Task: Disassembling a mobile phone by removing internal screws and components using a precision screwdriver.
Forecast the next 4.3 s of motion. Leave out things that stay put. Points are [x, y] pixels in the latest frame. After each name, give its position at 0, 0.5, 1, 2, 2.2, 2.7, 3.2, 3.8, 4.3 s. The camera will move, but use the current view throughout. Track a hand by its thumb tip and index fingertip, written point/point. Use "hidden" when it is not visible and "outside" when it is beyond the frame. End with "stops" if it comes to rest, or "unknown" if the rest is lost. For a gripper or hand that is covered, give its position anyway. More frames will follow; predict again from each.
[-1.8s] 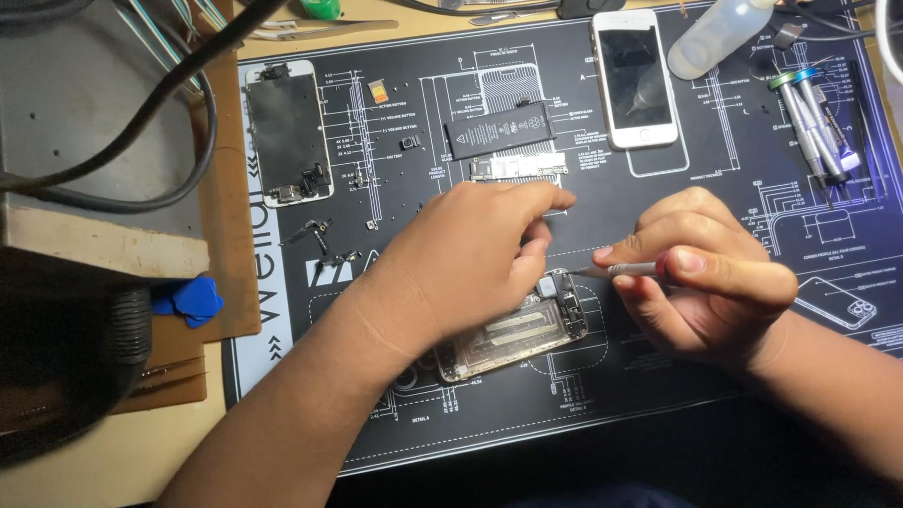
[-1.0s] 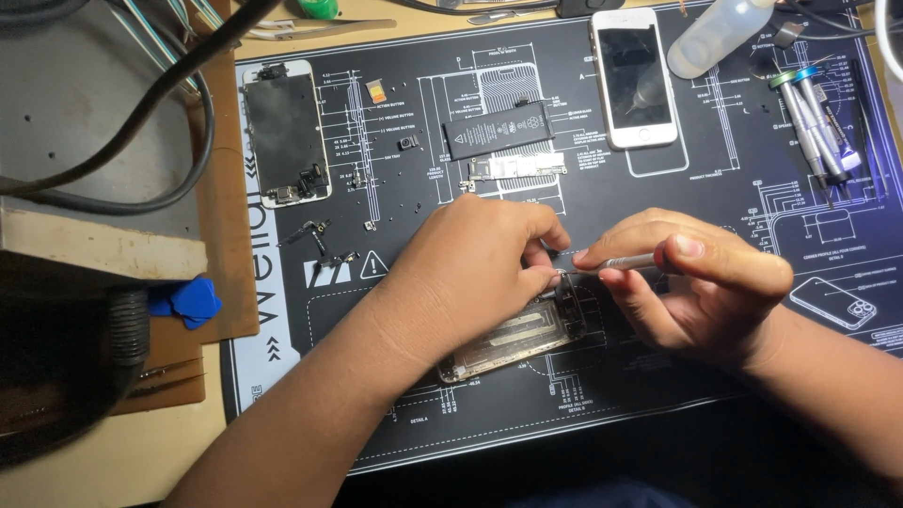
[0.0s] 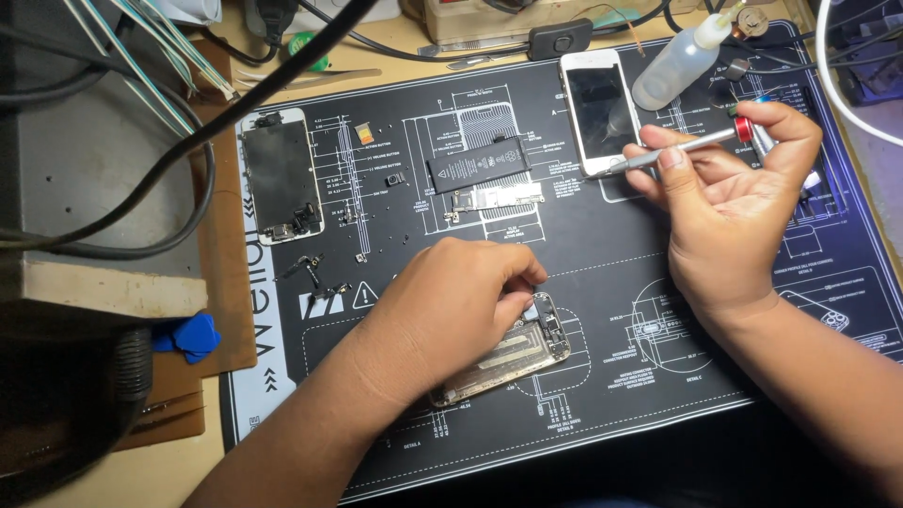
red-capped precision screwdriver: [674, 151] [681, 150] [682, 149] [630, 326] [628, 320] [617, 318] [608, 329] [606, 342] [610, 348]
left hand: [526, 294]/[538, 285] [524, 296]/[537, 284] [525, 294]/[538, 285] [527, 298]/[543, 293] [527, 296]/[544, 294] [526, 294]/[542, 292] [528, 296]/[545, 293] [533, 298]/[564, 293] [575, 343]/[566, 342]
right hand: [665, 146]/[736, 119] [666, 144]/[742, 108] [673, 147]/[737, 105] [632, 333]/[686, 305] [630, 328]/[680, 299] [619, 329]/[659, 302] [614, 342]/[643, 328] [609, 363]/[642, 351] [632, 355]/[626, 360]

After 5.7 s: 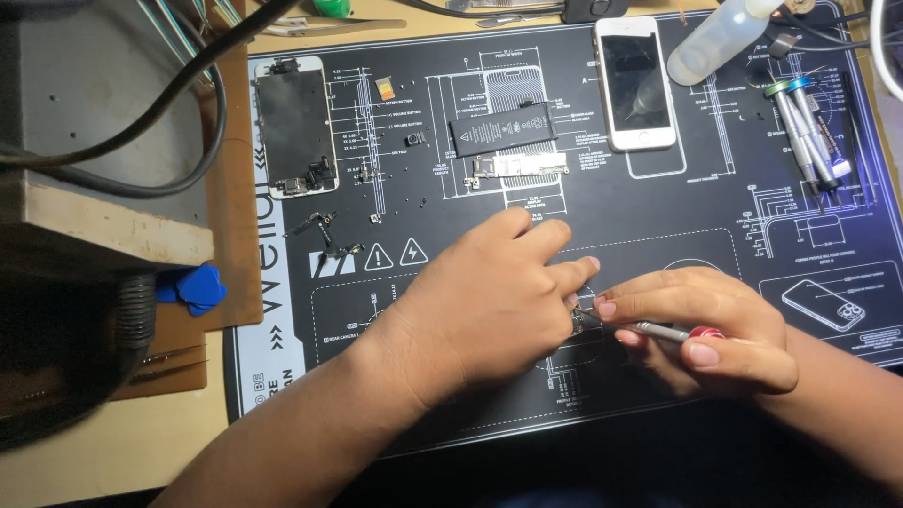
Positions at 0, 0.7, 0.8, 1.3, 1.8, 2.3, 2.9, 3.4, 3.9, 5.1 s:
red-capped precision screwdriver: [652, 330] [711, 304] [707, 305] [738, 280] [743, 255] [699, 301] [637, 202] [651, 174] [671, 184] [671, 184]
open metal phone housing: [529, 327] [517, 322] stops
left hand: [562, 308]/[549, 315] [567, 296]/[550, 312] [550, 303]/[547, 312] [519, 246]/[529, 255] [513, 277]/[501, 281] [518, 266]/[485, 274] [323, 202]/[325, 227] [264, 221]/[280, 234] [236, 246]/[278, 260] [247, 225]/[280, 238]
right hand: [627, 330]/[652, 336] [785, 305]/[666, 294] [780, 312]/[662, 299] [716, 292]/[845, 277] [722, 241]/[708, 231] [652, 266]/[633, 242] [637, 222]/[636, 202] [641, 194]/[657, 170] [576, 365]/[532, 241] [540, 360]/[510, 282]

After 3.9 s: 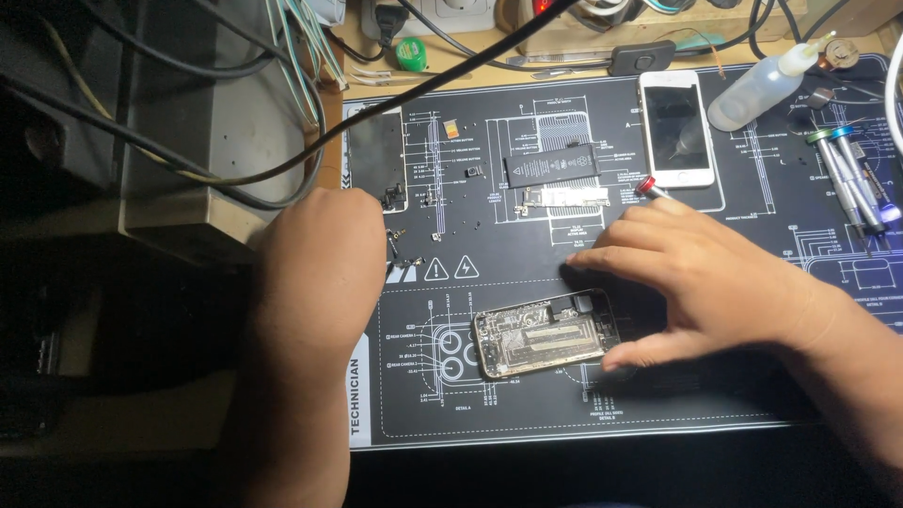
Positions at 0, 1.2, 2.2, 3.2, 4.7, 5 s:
open metal phone housing: [546, 334] [551, 335] [562, 326] stops
black flex cable: [397, 253] [397, 253] [397, 253] [393, 250] [514, 320] [516, 318]
left hand: [325, 252]/[356, 265] [334, 236]/[357, 248] [334, 245]/[363, 260] [354, 237]/[372, 237] [496, 300]/[485, 308] [499, 297]/[487, 305]
right hand: [606, 375]/[572, 262] [574, 369]/[550, 297] [585, 366]/[562, 290] [587, 366]/[564, 292] stops

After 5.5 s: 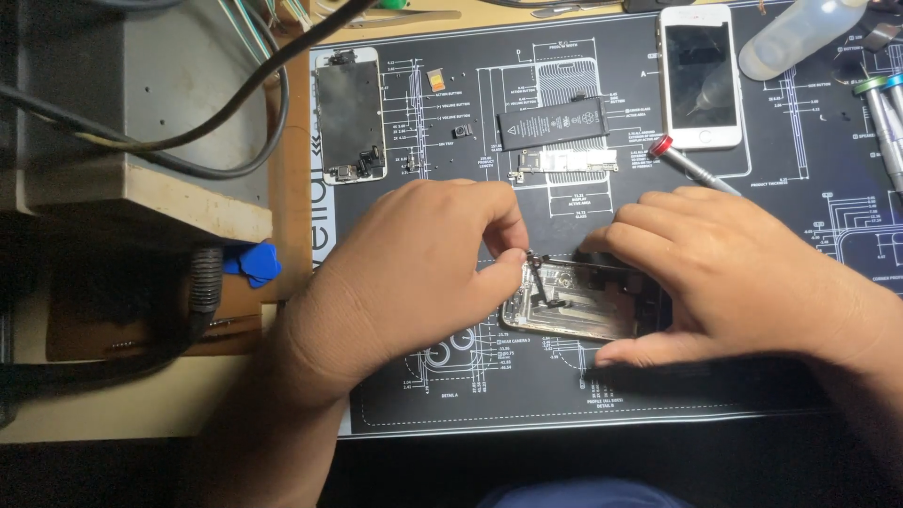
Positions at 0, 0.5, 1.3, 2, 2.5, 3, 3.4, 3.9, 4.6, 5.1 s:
black flex cable: [540, 282] [601, 226] [591, 256] [585, 254] [581, 266] [565, 277] [559, 278] [553, 279] [533, 291] [543, 291]
left hand: [503, 256]/[508, 260] [556, 218]/[553, 221] [577, 255]/[581, 218] [551, 261]/[577, 253] [563, 249]/[571, 243] outside/[501, 503] [543, 471]/[518, 448] [557, 278]/[520, 249] [529, 268]/[510, 277] [536, 270]/[516, 288]
right hand: [597, 366]/[598, 257] [609, 281]/[626, 226] [603, 259]/[601, 225] [595, 272]/[596, 171] [587, 281]/[583, 197] [573, 282]/[559, 218] [567, 278]/[553, 218] [553, 292]/[548, 231] [574, 295]/[565, 240] [580, 315]/[566, 297]

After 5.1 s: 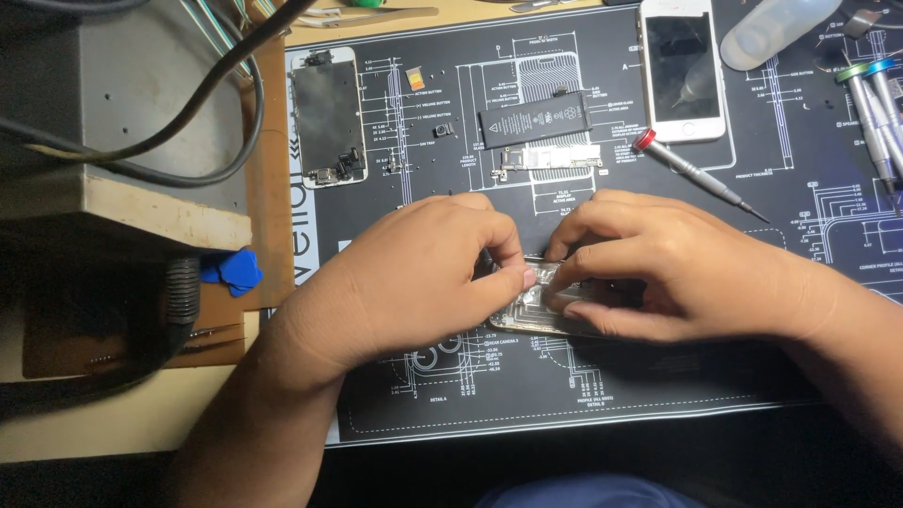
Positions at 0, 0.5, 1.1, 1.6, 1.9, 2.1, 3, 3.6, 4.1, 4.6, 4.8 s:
black flex cable: [531, 292] [521, 302] [518, 300] [523, 297] [518, 300] [518, 299] [516, 304] [515, 299] [507, 298] stops
left hand: [523, 272]/[504, 290] [507, 276]/[492, 287] [510, 274]/[488, 294] [519, 287]/[496, 289] [501, 285]/[493, 301] [498, 291]/[495, 306] [512, 277]/[496, 294] [516, 279]/[501, 283] [517, 284]/[503, 260] [470, 180]/[430, 205] [415, 158]/[393, 185]
right hand: [569, 316]/[554, 298] [565, 331]/[542, 310] [566, 348]/[537, 326] [566, 344]/[534, 325] [569, 344]/[533, 324] [568, 342]/[531, 321] [569, 344]/[533, 325] [568, 351]/[545, 313] [550, 330]/[543, 314] [555, 332]/[549, 303] [554, 316]/[540, 287]

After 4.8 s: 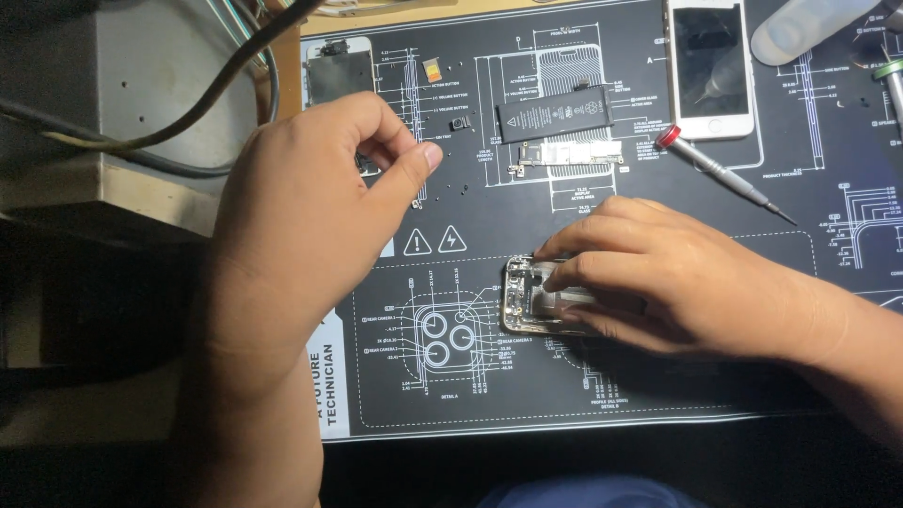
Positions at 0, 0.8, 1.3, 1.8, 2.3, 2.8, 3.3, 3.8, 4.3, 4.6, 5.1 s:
left hand: [431, 152]/[408, 179] [406, 177]/[384, 210] [425, 188]/[401, 206] [479, 302]/[489, 295] [481, 315]/[512, 322] [411, 196]/[403, 206] [378, 197]/[376, 217] [401, 196]/[405, 221] [518, 325]/[526, 341] [476, 317]/[485, 341] [478, 311]/[484, 331]
right hand: [569, 317]/[556, 286] [560, 322]/[560, 307] [565, 313]/[562, 298] [567, 316]/[561, 302] [567, 335]/[557, 322] [572, 335]/[548, 318] [575, 322]/[558, 309] [572, 347]/[565, 326] [568, 345]/[552, 329] [567, 344]/[544, 321] [567, 346]/[554, 327]

